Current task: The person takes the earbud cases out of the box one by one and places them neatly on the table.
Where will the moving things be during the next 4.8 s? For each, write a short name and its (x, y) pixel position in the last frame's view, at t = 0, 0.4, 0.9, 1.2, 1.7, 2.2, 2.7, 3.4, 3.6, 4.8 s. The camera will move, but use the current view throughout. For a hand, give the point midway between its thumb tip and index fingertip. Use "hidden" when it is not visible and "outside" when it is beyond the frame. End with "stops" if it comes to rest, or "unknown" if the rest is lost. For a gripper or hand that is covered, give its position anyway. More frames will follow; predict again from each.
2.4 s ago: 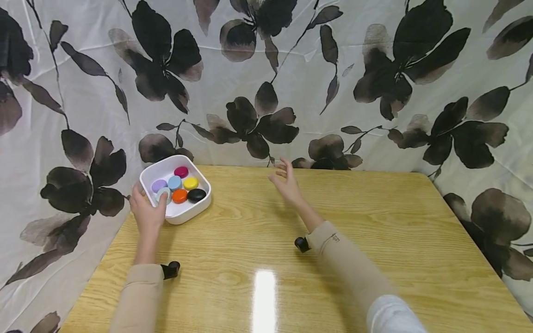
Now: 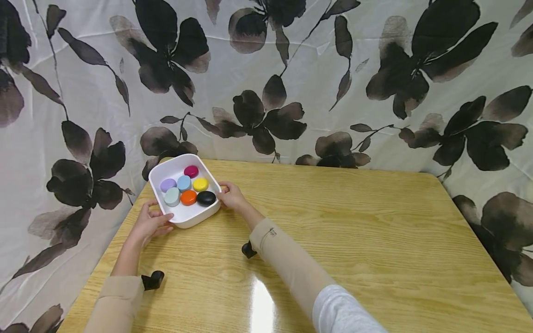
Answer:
white plastic tray: (186, 191) (189, 194) (194, 199) (200, 203) (205, 209) (206, 208) (206, 206) (222, 210) (232, 214) (272, 245)
light blue earbud case: (184, 183) (187, 185) (194, 190) (197, 193) (204, 199) (204, 198) (204, 196) (221, 199) (232, 202) (273, 229)
pale green earbud case: (172, 196) (175, 199) (180, 203) (185, 207) (190, 213) (191, 212) (191, 210) (206, 211) (216, 214) (254, 238)
orange earbud case: (189, 198) (192, 200) (197, 206) (202, 209) (207, 215) (207, 215) (207, 213) (222, 218) (231, 221) (269, 251)
yellow earbud case: (201, 184) (204, 187) (210, 192) (215, 196) (220, 202) (220, 201) (221, 199) (238, 205) (248, 210) (289, 241)
black oval earbud case: (207, 198) (209, 201) (215, 207) (220, 211) (226, 218) (225, 217) (225, 215) (239, 224) (248, 230) (286, 266)
left hand: (171, 208) (174, 211) (179, 217) (183, 221) (188, 228) (183, 218) (182, 210) (198, 211) (207, 213) (247, 237)
right hand: (222, 190) (226, 194) (233, 200) (238, 206) (244, 213) (240, 197) (234, 188) (253, 197) (263, 203) (308, 240)

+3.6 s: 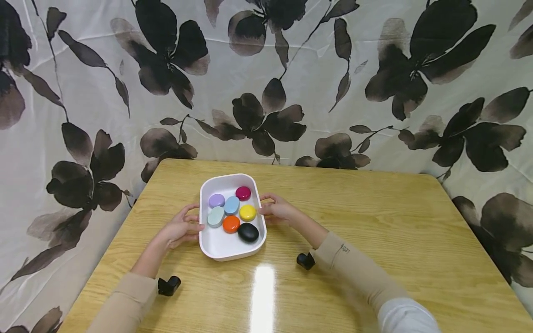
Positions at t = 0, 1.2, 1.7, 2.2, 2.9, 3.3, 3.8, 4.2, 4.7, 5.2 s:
white plastic tray: (232, 216) (272, 247) (277, 253) stops
light blue earbud case: (232, 204) (274, 231) (278, 236) (276, 238) (276, 238) (275, 241) (276, 234) (306, 209) (326, 212) (327, 213)
pale green earbud case: (216, 216) (255, 240) (259, 245) stops
orange earbud case: (232, 224) (270, 254) (275, 259) stops
yellow earbud case: (248, 213) (289, 244) (294, 249) stops
black oval earbud case: (248, 232) (287, 269) (292, 275) stops
left hand: (208, 216) (248, 240) (252, 246) stops
right hand: (263, 205) (309, 242) (316, 248) (308, 230) (277, 240) (276, 244) (277, 236) (305, 211) (328, 212) (330, 213)

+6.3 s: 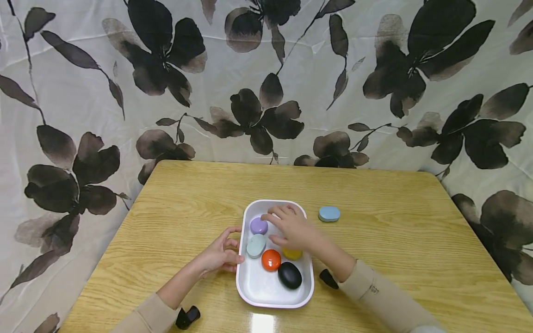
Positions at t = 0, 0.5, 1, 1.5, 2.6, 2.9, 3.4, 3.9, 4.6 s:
pale green earbud case: (257, 245) (257, 245) (254, 247) (254, 246) (337, 200) (353, 208) (354, 214) (353, 215) (358, 216)
right hand: (272, 228) (257, 245) (257, 249) (257, 249) (340, 199) (357, 205) (359, 213) (358, 214) (310, 212)

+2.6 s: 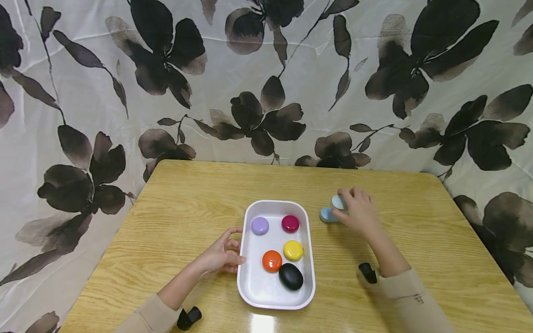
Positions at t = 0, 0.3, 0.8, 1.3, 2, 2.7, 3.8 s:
pale green earbud case: (339, 202) (355, 210) (355, 216) (355, 217) (360, 218) stops
right hand: (342, 201) (359, 207) (361, 215) (360, 215) (312, 214) (273, 257) (270, 260)

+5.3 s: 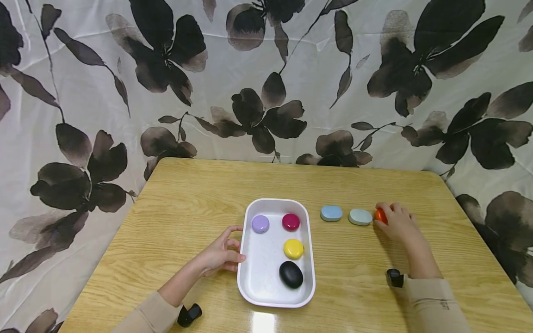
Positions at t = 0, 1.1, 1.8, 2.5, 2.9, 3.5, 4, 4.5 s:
yellow earbud case: (293, 249) (293, 249) (293, 249) (293, 249) (291, 250) (287, 244) (323, 213) (387, 208)
right hand: (382, 214) (381, 207) (314, 216) (289, 252) (292, 254) (288, 246) (322, 213) (388, 206)

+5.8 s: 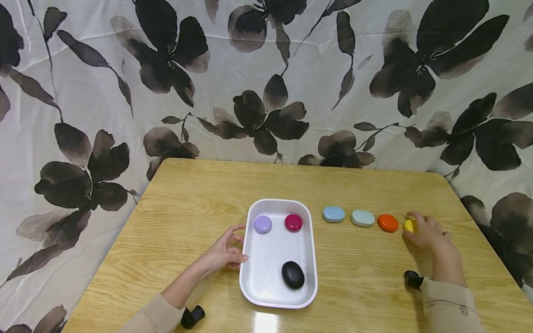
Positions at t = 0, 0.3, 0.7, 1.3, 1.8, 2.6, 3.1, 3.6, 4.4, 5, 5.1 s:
black oval earbud case: (293, 275) (293, 275) (293, 275) (293, 275) (293, 281) (289, 248) (324, 214) (333, 226) (332, 234) (331, 235) hidden
right hand: (411, 221) (396, 204) (329, 221) (292, 280) (296, 287) (290, 252) (324, 213) (339, 222) (338, 229) (333, 218) (324, 212)

